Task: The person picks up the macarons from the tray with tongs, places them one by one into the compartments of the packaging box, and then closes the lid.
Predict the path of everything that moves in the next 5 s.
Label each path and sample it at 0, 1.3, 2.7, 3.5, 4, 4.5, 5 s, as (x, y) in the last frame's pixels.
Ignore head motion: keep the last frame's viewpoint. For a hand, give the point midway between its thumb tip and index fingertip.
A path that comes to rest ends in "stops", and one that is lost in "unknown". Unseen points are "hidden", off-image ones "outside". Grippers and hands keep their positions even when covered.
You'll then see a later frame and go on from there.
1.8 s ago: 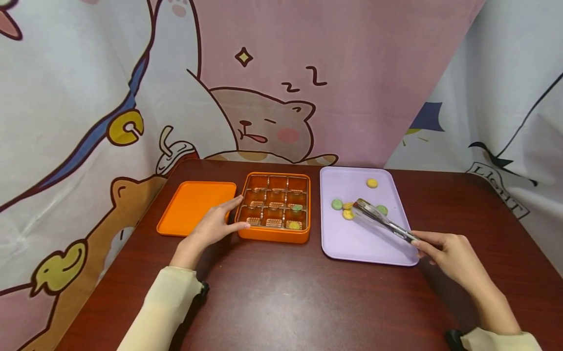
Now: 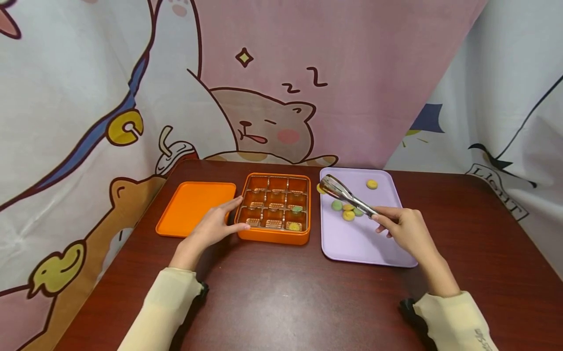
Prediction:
metal tongs: (353, 200) (331, 195) (330, 198) (349, 193) (368, 198) (383, 208) (399, 216)
yellow macaron: (321, 188) (302, 185) (296, 193) stops
right hand: (378, 214) (352, 205) (352, 207) (372, 205) (392, 211) (407, 220) (423, 230)

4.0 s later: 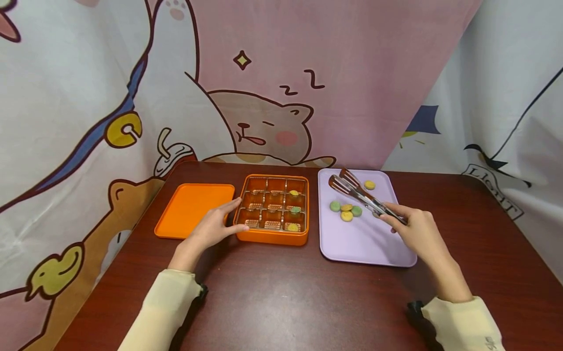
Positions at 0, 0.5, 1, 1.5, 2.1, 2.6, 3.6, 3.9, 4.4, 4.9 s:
metal tongs: (365, 198) (380, 208) (396, 216) (407, 224) (410, 231) stops
right hand: (389, 211) (404, 220) (420, 229) (432, 238) (436, 244) stops

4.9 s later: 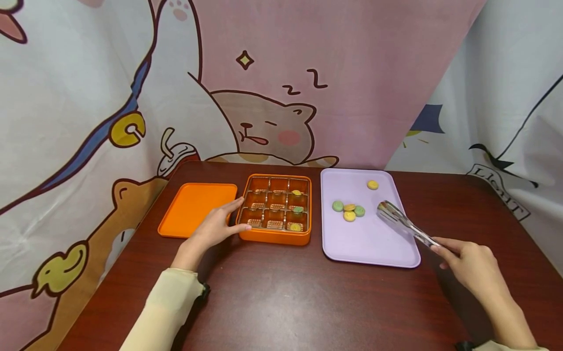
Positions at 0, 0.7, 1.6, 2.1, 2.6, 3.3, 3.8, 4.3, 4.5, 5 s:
metal tongs: (413, 228) (407, 225) (396, 222) (385, 221) (371, 218) (351, 216) (337, 217) (320, 217) (316, 219) (310, 226)
green macaron: (382, 211) (375, 208) (364, 205) (353, 205) (339, 204) (321, 204) (307, 204) (290, 206) (286, 209) (277, 216)
right hand: (441, 244) (434, 242) (423, 237) (414, 236) (399, 234) (379, 231) (364, 229) (349, 230) (343, 232) (334, 236)

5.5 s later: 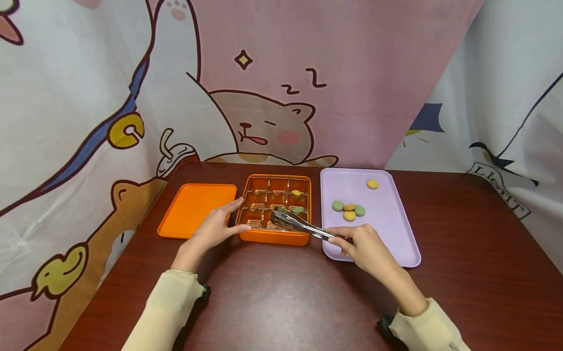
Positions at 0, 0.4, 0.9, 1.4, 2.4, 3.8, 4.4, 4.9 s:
metal tongs: (309, 228) (309, 228) (315, 224) (320, 221) (336, 221) (361, 220) (371, 222) (377, 226)
right hand: (334, 237) (334, 236) (338, 235) (344, 232) (359, 232) (384, 232) (396, 235) (403, 238)

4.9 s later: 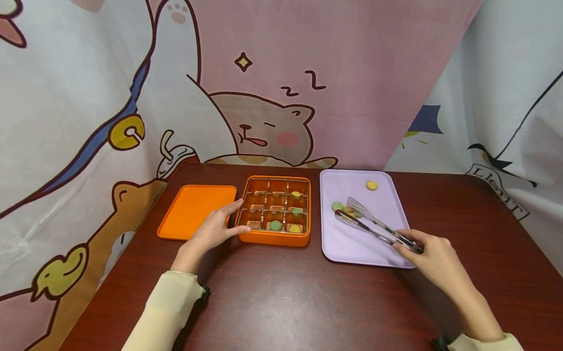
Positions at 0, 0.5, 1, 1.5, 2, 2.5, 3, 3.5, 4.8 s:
metal tongs: (376, 227) (379, 229) (380, 233) (381, 232) (379, 231) (378, 231) (376, 227) (371, 223) (343, 212)
yellow macaron: (349, 215) (349, 215) (349, 215) (349, 215) (347, 216) (347, 216) (345, 212) (340, 208) (312, 197)
right hand: (402, 239) (404, 242) (404, 245) (405, 245) (404, 246) (404, 245) (402, 241) (398, 235) (367, 223)

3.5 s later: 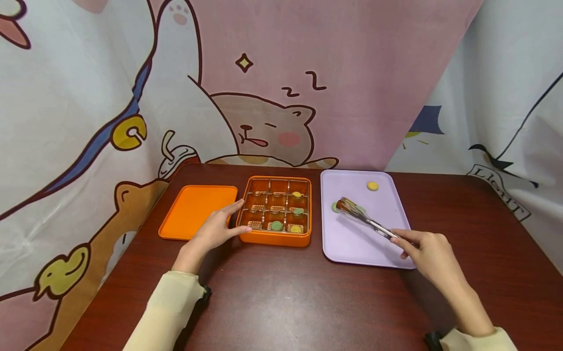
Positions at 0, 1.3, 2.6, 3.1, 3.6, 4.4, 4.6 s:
metal tongs: (372, 223) (343, 212) (309, 209) (311, 215) (315, 219) (356, 219) (370, 220)
yellow macaron: (340, 208) (313, 197) (279, 200) (276, 208) stops
right hand: (399, 236) (368, 223) (331, 219) (333, 224) (338, 232) (378, 232) (394, 233)

